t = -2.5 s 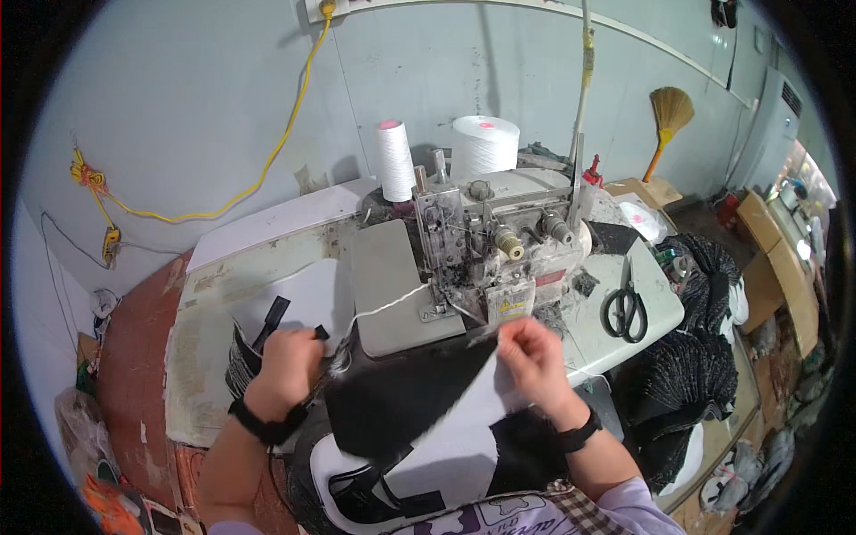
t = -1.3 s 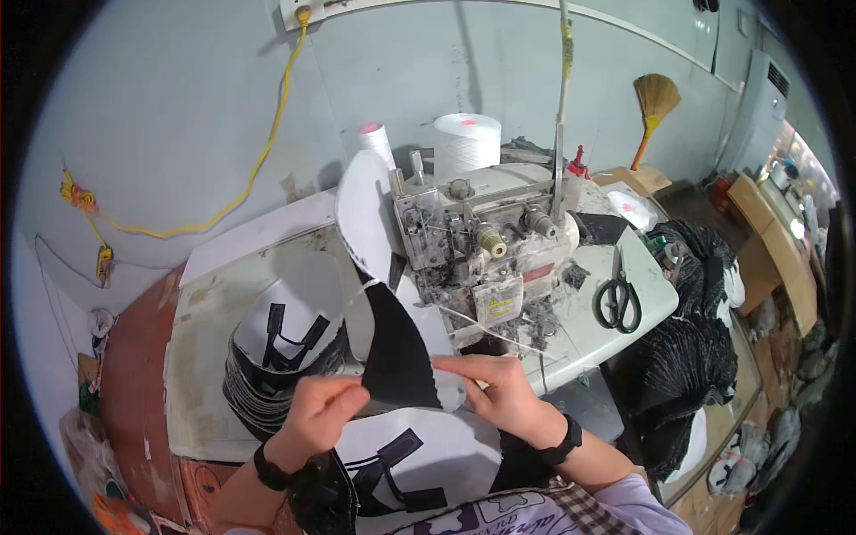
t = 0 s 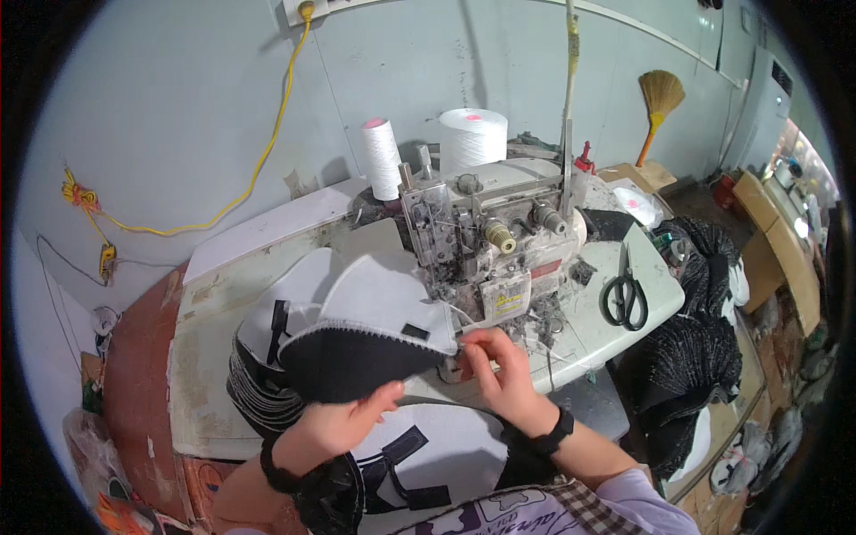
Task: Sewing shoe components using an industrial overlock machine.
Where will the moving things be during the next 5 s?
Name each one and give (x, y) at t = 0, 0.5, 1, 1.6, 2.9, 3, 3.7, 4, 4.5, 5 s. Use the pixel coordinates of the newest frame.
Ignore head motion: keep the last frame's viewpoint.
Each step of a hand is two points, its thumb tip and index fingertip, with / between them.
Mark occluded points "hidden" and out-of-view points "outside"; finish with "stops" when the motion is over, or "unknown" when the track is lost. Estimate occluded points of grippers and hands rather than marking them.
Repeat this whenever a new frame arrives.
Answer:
black and white shoe upper: (368, 328) (359, 244) (289, 321) (289, 321) (289, 321) (289, 321) (289, 321) (289, 321) (289, 321) hidden
black and white shoe upper: (421, 461) (411, 465) (412, 426) (384, 369) (402, 290) (402, 283) (367, 282) (359, 330) (344, 244) (245, 330)
black and white shoe upper: hidden hidden hidden (429, 450) (429, 450) (429, 450) (429, 450) (429, 450) (429, 444) (393, 362)
left hand: (393, 380)/(400, 392) (360, 280)/(364, 263) (364, 402)/(370, 345) (357, 380)/(349, 320) (381, 378)/(385, 374) (361, 361)/(376, 359) (298, 270)/(312, 261) (383, 392)/(390, 395) (353, 300)/(345, 294) (353, 388)/(349, 338)
right hand: (459, 357)/(460, 342) (439, 408)/(437, 400) (474, 335)/(470, 316) (465, 336)/(456, 317) (452, 404)/(428, 378) (449, 403)/(427, 374) (453, 364)/(431, 340) (455, 352)/(447, 328) (486, 395)/(485, 378) (475, 335)/(469, 315)

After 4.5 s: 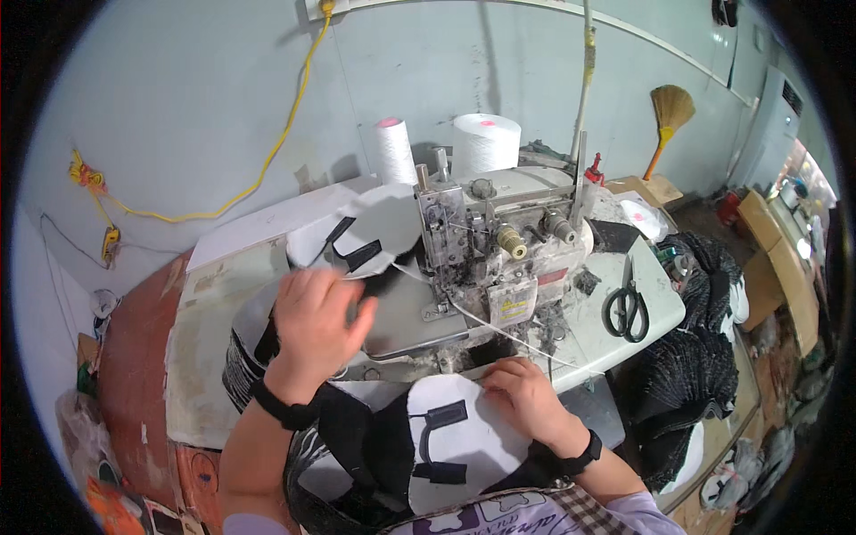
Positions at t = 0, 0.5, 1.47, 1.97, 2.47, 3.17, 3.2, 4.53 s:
black and white shoe upper: (361, 241) (250, 322) (250, 322) (250, 322) (250, 322) (250, 322) (250, 322) hidden
black and white shoe upper: (431, 444) (405, 361) (418, 326) (441, 343) (379, 288) (362, 246) (284, 309) (284, 309)
black and white shoe upper: hidden hidden (415, 458) (415, 458) (415, 458) (425, 438) (423, 437) (367, 336)
left hand: (363, 298)/(355, 292) (359, 385)/(357, 335) (379, 418)/(385, 412) (345, 333)/(384, 342) (317, 275)/(332, 268) (335, 312)/(326, 303) (325, 315)/(312, 301) (325, 382)/(329, 374)
right hand: (488, 399)/(487, 382) (482, 338)/(477, 319) (471, 376)/(444, 356) (458, 386)/(443, 350) (456, 365)/(437, 337) (465, 416)/(446, 385) (469, 416)/(451, 384) (440, 359)/(420, 342)

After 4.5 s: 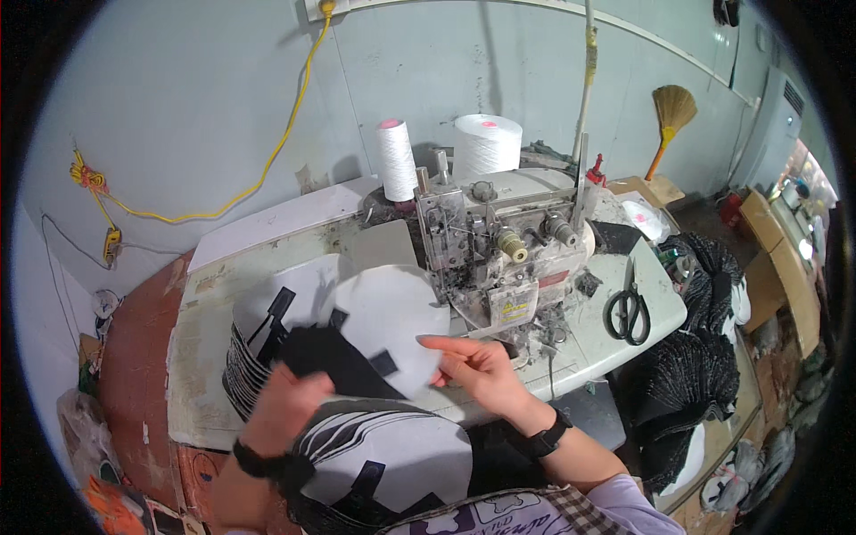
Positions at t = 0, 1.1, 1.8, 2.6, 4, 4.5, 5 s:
black and white shoe upper: (368, 337) (425, 344) (378, 301) (370, 272) (287, 311) stops
thick stack of shoe uppers: (381, 468) (381, 468) (381, 468) (381, 468) hidden (431, 412) (459, 424)
left hand: (327, 382)/(331, 373) (332, 310)/(378, 328) (298, 273)/(329, 259) (361, 320)/(360, 330) unknown
right hand: (442, 360)/(422, 343) (464, 382)/(454, 356) (458, 357)/(445, 337) (471, 361)/(463, 330) (373, 482)/(384, 481) (392, 510)/(372, 445) (449, 487)/(429, 422)

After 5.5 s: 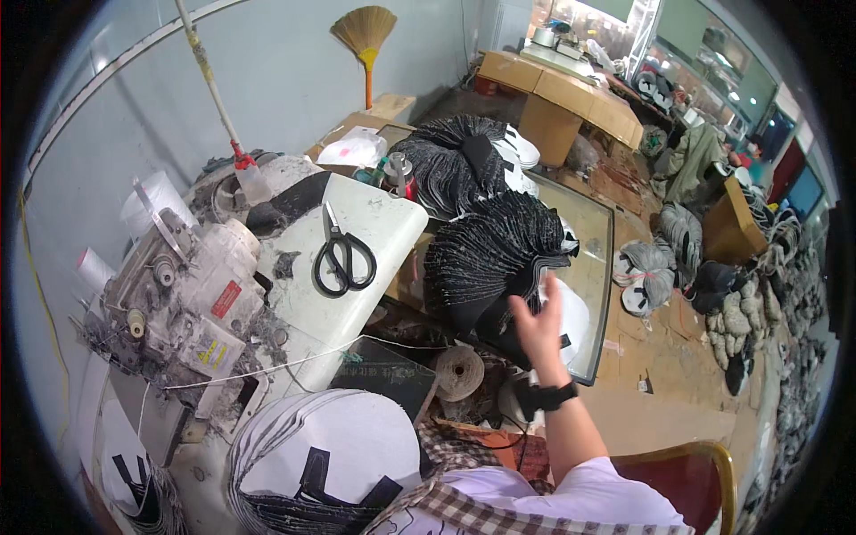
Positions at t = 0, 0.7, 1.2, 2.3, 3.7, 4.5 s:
small bundle of shoe uppers: (555, 325) (556, 335) (549, 327) (325, 462) (291, 495) (278, 517)
thick stack of shoe uppers: (324, 465) (335, 455) (330, 462) (309, 496) (301, 511) (296, 531)
left hand: (273, 518)/(288, 505) (270, 505)/(285, 492) (283, 480)/(303, 464) outside/(280, 519) (241, 513)/(239, 488) outside
right hand: (507, 306)/(537, 279) (524, 342)/(550, 321) (555, 320)/(559, 314) (391, 523)/(366, 496) outside outside

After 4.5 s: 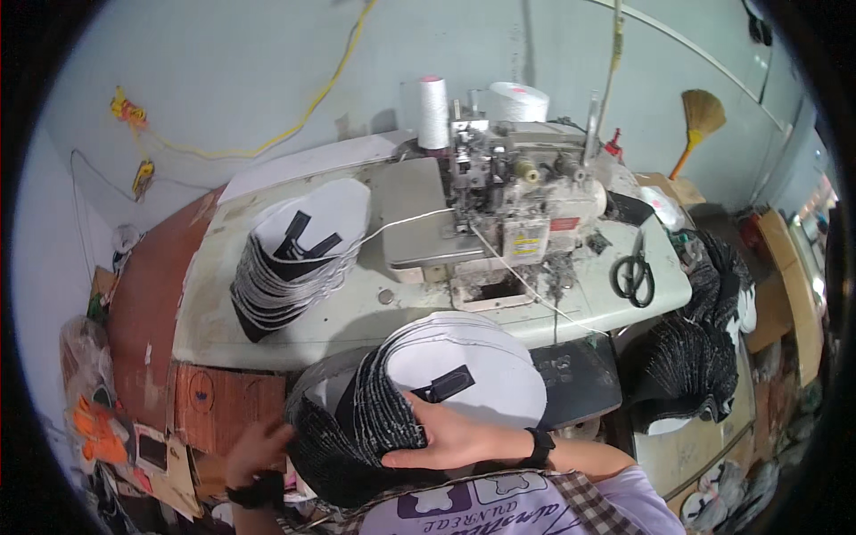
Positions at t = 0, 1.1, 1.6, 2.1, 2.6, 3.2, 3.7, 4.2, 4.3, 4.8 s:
black and white shoe upper: (310, 230) (310, 230) (310, 230) (310, 230) (310, 230) (310, 230) (310, 230) (310, 230) (310, 230) (326, 213)
black and white shoe upper: hidden hidden hidden (456, 388) (423, 375) (423, 375) (423, 375) (416, 382) stops
thick stack of shoe uppers: (421, 408) (287, 332) (535, 400) (406, 414) (386, 398) (387, 393) (389, 395) (392, 389) (390, 386) (383, 367)
left hand: (285, 425)/(286, 419) (230, 369)/(286, 318) (367, 355)/(371, 325) (340, 352)/(346, 323) (366, 293)/(368, 273) (363, 299)/(374, 274) (402, 350)/(419, 343) (406, 341)/(419, 338) (406, 340)/(418, 339) (302, 199)/(290, 186)
right hand: (390, 461)/(383, 392) (437, 511)/(389, 382) (508, 436)/(500, 412) (376, 454)/(362, 424) (454, 374)/(456, 336) (460, 354)/(465, 328) (447, 377)/(447, 340) stops

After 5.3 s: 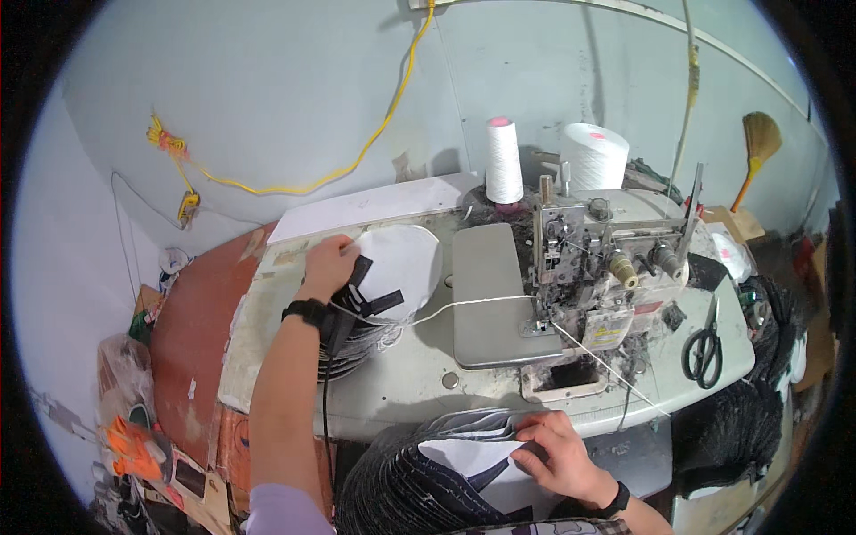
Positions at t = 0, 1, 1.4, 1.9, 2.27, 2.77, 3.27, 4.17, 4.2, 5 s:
black and white shoe upper: (388, 272) (478, 358) (494, 363) (491, 368) (490, 373) (501, 362) (396, 269) (381, 287) stops
black and white shoe upper: (484, 475) (502, 473) (502, 473) (502, 473) (502, 473) (502, 473) (493, 470) (531, 375) (532, 376) (489, 316)
left hand: (360, 252)/(349, 248) (400, 350)/(411, 341) (414, 420)/(437, 416) (414, 422)/(445, 422) (413, 427)/(436, 426) (400, 373)/(408, 368) (407, 308)/(412, 280) (456, 399)/(457, 339) (477, 418)/(483, 340) (421, 237)/(450, 258)
right hand: (516, 456)/(523, 438) (542, 347)/(548, 307) (567, 375)/(576, 375) (566, 378)/(579, 381) (568, 386)/(582, 391) (568, 376)/(584, 382) (526, 448)/(531, 429) (582, 355)/(582, 344) (575, 340)/(575, 326) (537, 369)/(525, 354)

